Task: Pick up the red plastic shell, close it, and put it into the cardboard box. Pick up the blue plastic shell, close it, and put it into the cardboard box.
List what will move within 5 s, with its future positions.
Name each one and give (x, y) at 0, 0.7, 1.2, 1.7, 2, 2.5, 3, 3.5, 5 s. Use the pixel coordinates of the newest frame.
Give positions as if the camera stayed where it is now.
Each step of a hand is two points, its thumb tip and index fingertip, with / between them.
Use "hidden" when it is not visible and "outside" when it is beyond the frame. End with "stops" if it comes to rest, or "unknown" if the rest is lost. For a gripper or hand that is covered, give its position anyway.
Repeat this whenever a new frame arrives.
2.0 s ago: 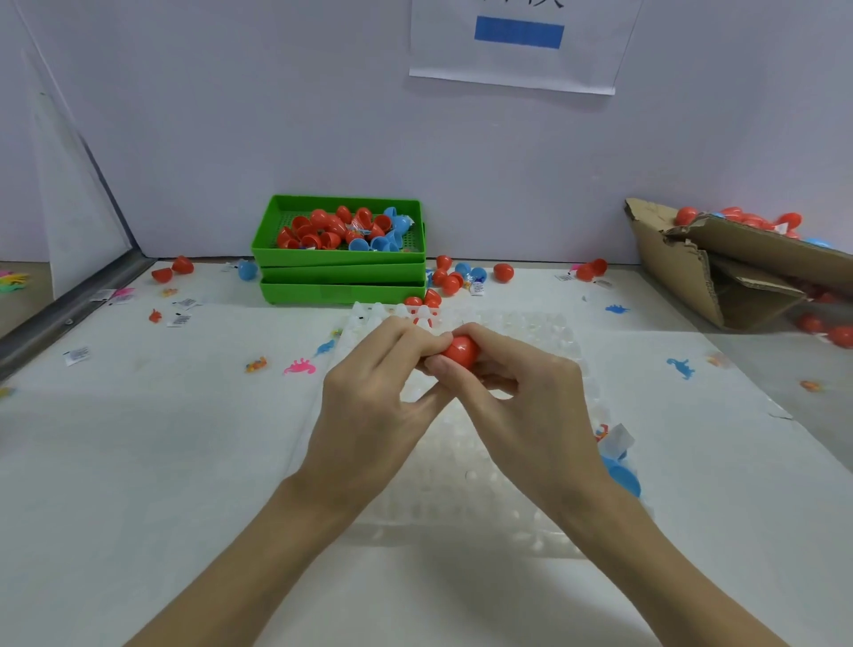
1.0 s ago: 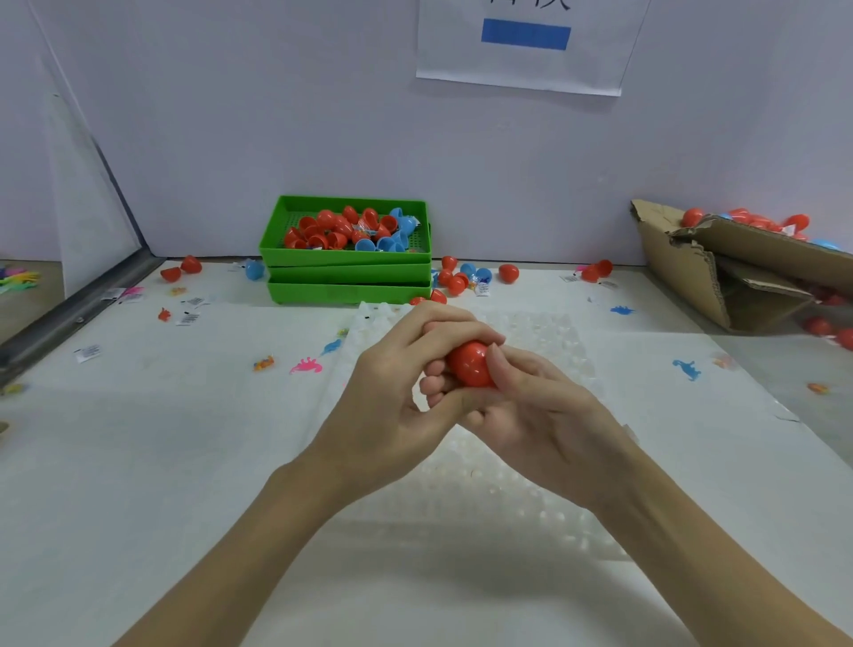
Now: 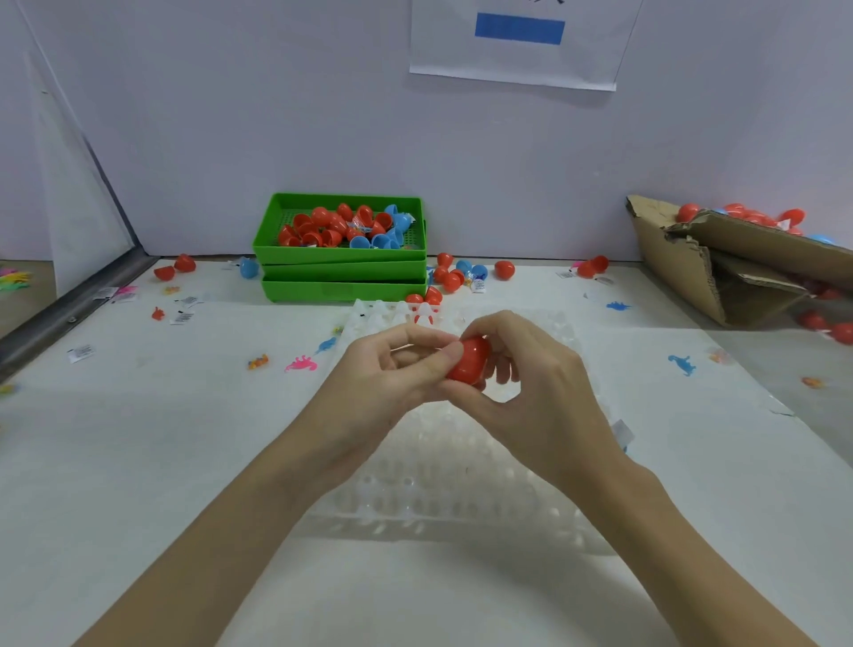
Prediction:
red plastic egg shell: (469, 359) (453, 351) (448, 351) (692, 175) hidden hidden hidden hidden hidden
blue plastic egg shell: (622, 464) (622, 464) (622, 464) (622, 464) (622, 464) (626, 464) (567, 397) (504, 375) (479, 369)
left hand: (458, 348)/(456, 346) (441, 331)/(458, 341) (427, 321)/(460, 350) (391, 314)/(426, 360) (407, 323)/(435, 370) (419, 335)/(444, 384) (486, 382)/(474, 371) (519, 409)/(500, 317) (490, 398)/(477, 352)
right hand: (438, 377)/(467, 343) (434, 372)/(454, 319) (439, 371)/(442, 333) (645, 180)/(626, 188) (551, 336)/(542, 337) (598, 438)/(598, 425) (557, 362)/(564, 366) (499, 355)/(498, 352) (486, 328)/(458, 351)

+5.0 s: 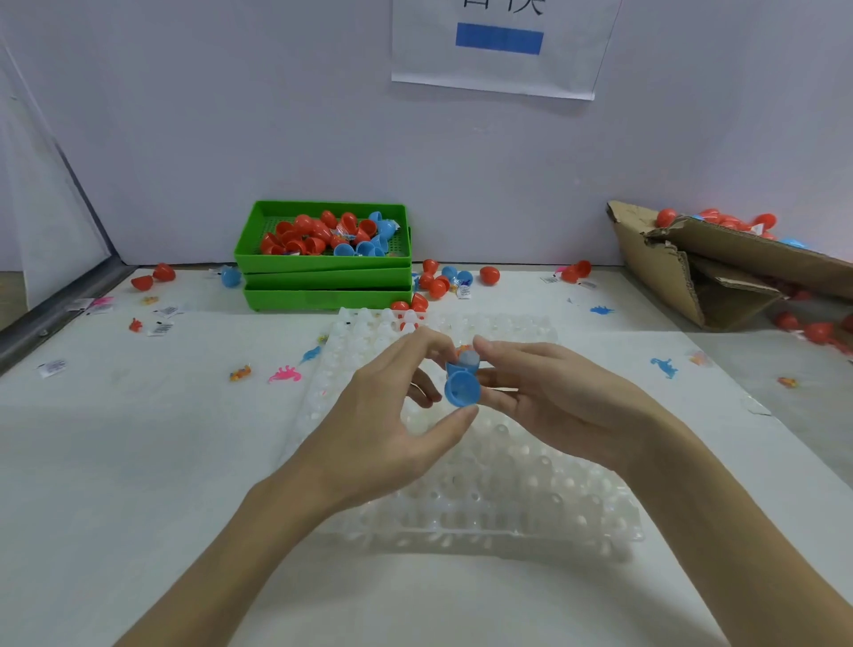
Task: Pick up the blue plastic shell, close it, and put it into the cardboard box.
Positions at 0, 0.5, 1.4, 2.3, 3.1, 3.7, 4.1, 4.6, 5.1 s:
blue plastic egg shell: (462, 379) (452, 362) (451, 357) (437, 347) (436, 330) (448, 338) (445, 353) (445, 347) (444, 343)
left hand: (476, 407)/(462, 361) (459, 372)/(446, 332) (455, 372)/(453, 341) (433, 368)/(439, 343) (436, 344)/(429, 318) (460, 350)/(447, 327) (465, 368)/(435, 355) (453, 351)/(442, 349) (420, 324)/(466, 332)
right hand: (470, 336)/(443, 359) (463, 350)/(461, 345) (461, 355)/(455, 335) (462, 337)/(449, 323) (454, 350)/(442, 300) (444, 357)/(454, 308) (424, 371)/(437, 319) (427, 369)/(441, 323) (430, 364)/(436, 319)

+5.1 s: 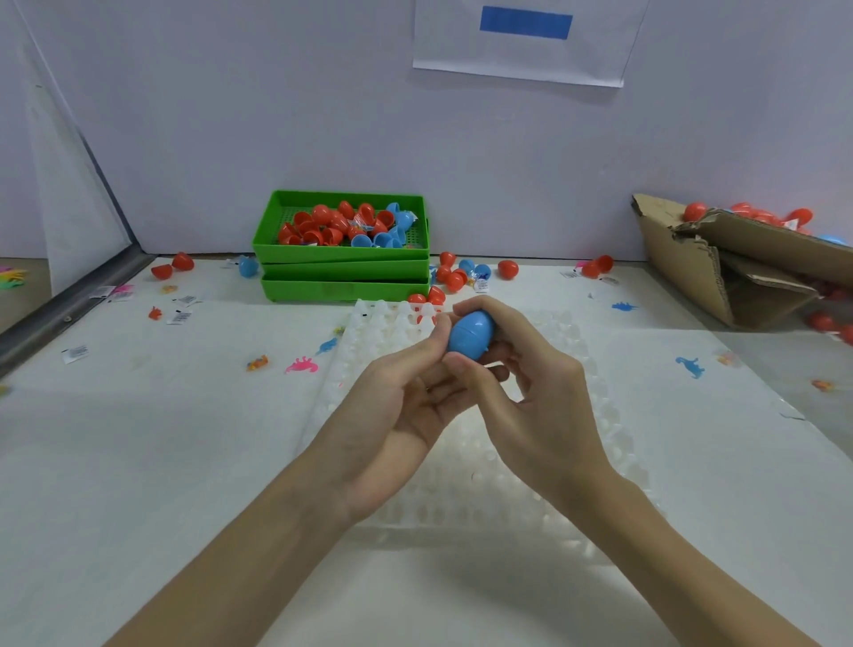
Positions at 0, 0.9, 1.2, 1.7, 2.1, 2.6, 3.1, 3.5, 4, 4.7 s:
blue plastic egg shell: (471, 336) (468, 329) (463, 324) (446, 320) (458, 335) (461, 336) (454, 342) (458, 338) (466, 346) (473, 348)
left hand: (443, 317)/(489, 325) (450, 320)/(473, 299) (464, 323)/(468, 275) (473, 335)/(452, 276) (489, 340)/(477, 290) (490, 345)/(475, 295) (464, 335)/(464, 309) (480, 343)/(470, 301) (477, 351)/(479, 316) (466, 340)/(469, 321)
right hand: (451, 358)/(459, 311) (457, 354)/(459, 286) (461, 349)/(464, 273) (475, 339)/(436, 314) (476, 351)/(427, 342) (482, 341)/(435, 328) (466, 348)/(415, 358) (467, 352)/(423, 356) (481, 336)/(419, 356) (447, 369)/(482, 342)

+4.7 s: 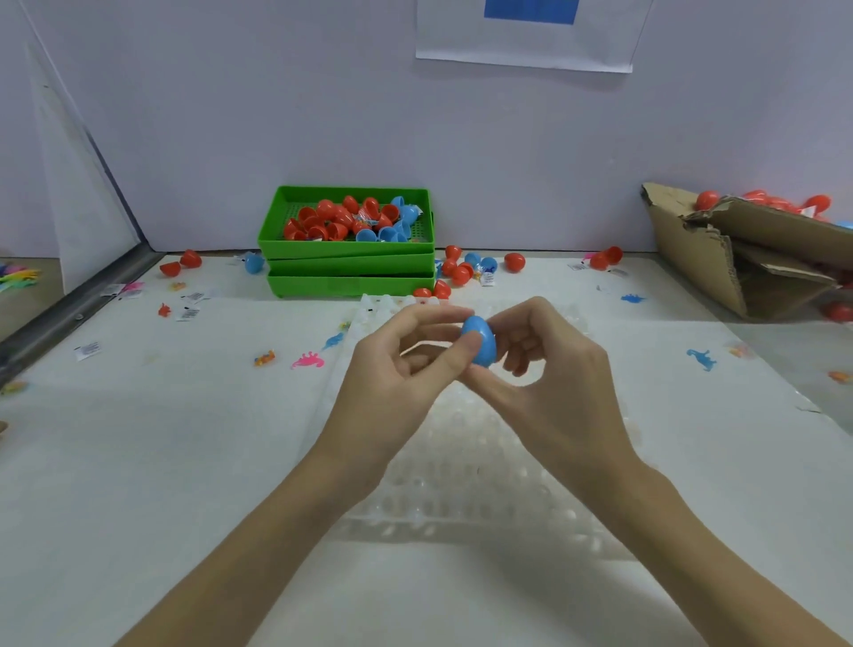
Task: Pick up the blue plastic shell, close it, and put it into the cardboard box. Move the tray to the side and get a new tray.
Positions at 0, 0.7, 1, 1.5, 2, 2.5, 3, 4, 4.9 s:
blue plastic egg shell: (477, 341) (466, 337) (465, 339) (711, 118) hidden hidden hidden hidden hidden
empty white egg tray: (471, 408) (471, 408) (471, 408) (471, 408) (469, 407) (438, 363) (249, 293) (147, 270) (145, 270)
left hand: (470, 334)/(473, 314) (441, 315)/(477, 324) (445, 317)/(465, 329) (362, 295)/(403, 334) (384, 353)/(350, 337) (316, 319)/(309, 303) outside/(34, 318) (127, 414)/(123, 460) outside
right hand: (451, 363)/(486, 336) (455, 360)/(464, 301) (449, 363)/(455, 311) (716, 115)/(665, 148) (594, 347)/(608, 378) (558, 347)/(545, 335) (380, 252)/(367, 212) (238, 263)/(279, 232) outside

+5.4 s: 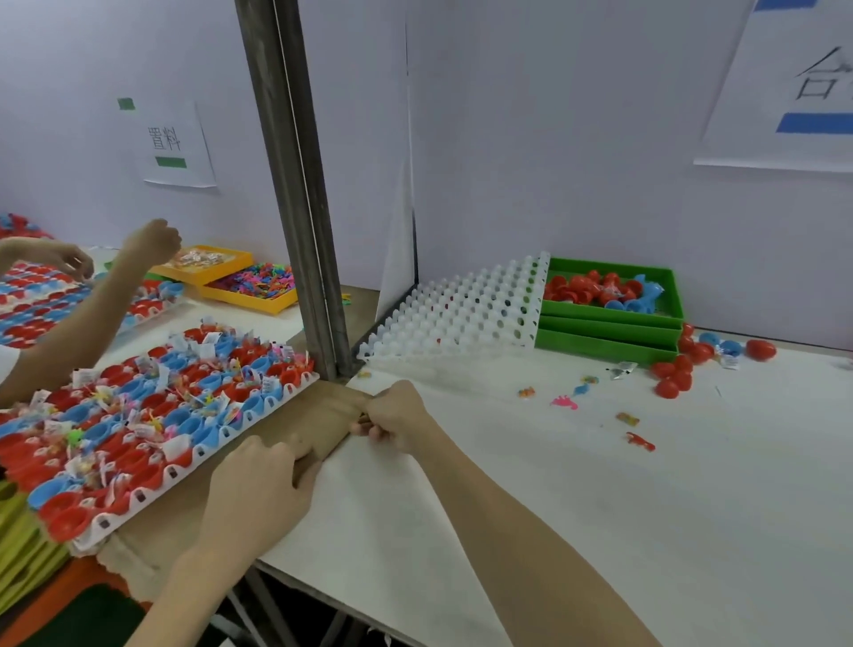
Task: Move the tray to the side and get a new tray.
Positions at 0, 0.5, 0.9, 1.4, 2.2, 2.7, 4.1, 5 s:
flat brown cardboard sheet: (220, 478) (224, 482) (221, 483) (189, 489) (247, 506) (329, 518) (443, 444) (443, 444)
tray filled with red and blue shells: (149, 418) (144, 423) (153, 417) (148, 415) (192, 442) (216, 474) (325, 489) outside
left hand: (321, 450)/(316, 432) (329, 447)/(317, 445) (338, 448)/(318, 420) (303, 480)/(292, 462) (376, 516)/(363, 475) (452, 531)/(439, 464) (248, 404)/(243, 434) (668, 398)/(695, 412)
right hand: (370, 415)/(369, 410) (380, 418)/(372, 419) (379, 417)/(369, 425) (357, 432)/(349, 440) (423, 454)/(416, 467) (474, 438)/(465, 454) (471, 472)/(460, 489) outside

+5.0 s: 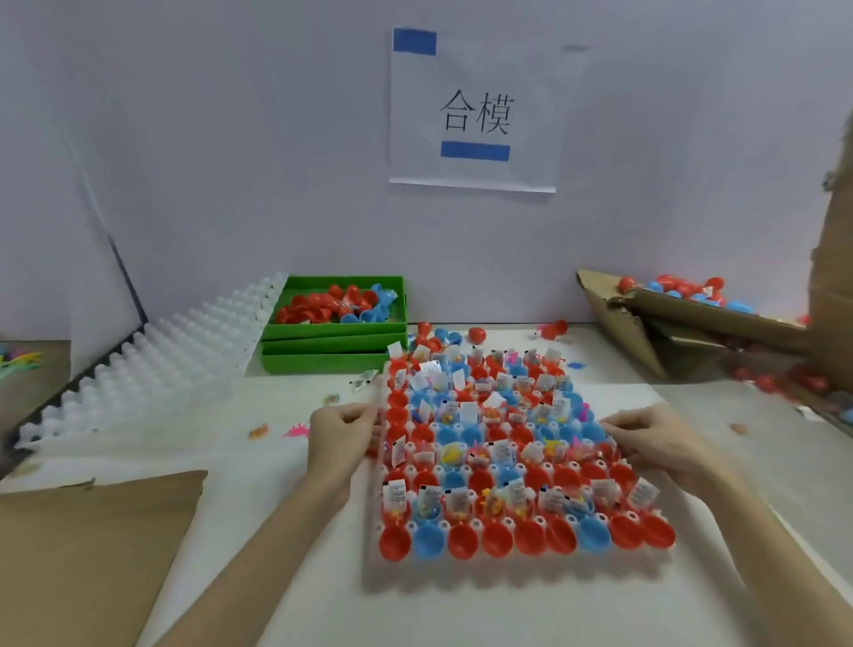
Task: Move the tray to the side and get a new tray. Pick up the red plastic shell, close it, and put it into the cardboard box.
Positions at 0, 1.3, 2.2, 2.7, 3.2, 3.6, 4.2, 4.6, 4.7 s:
red plastic shell with toy and paper slip: (397, 367) (397, 367) (396, 371) (418, 368) (460, 406) (462, 396) stops
left hand: (376, 406)/(392, 416) (370, 373)/(381, 380) (378, 376)/(390, 370) (437, 391)/(417, 377) (463, 423)/(444, 381) (464, 409)/(456, 371) stops
right hand: (601, 429)/(596, 439) (581, 370)/(572, 364) (536, 383)/(528, 383) (504, 376)/(499, 355) (477, 394)/(460, 384) (479, 384)/(464, 377) (471, 401)/(462, 374) (481, 393)/(464, 381) (477, 394)/(466, 372)

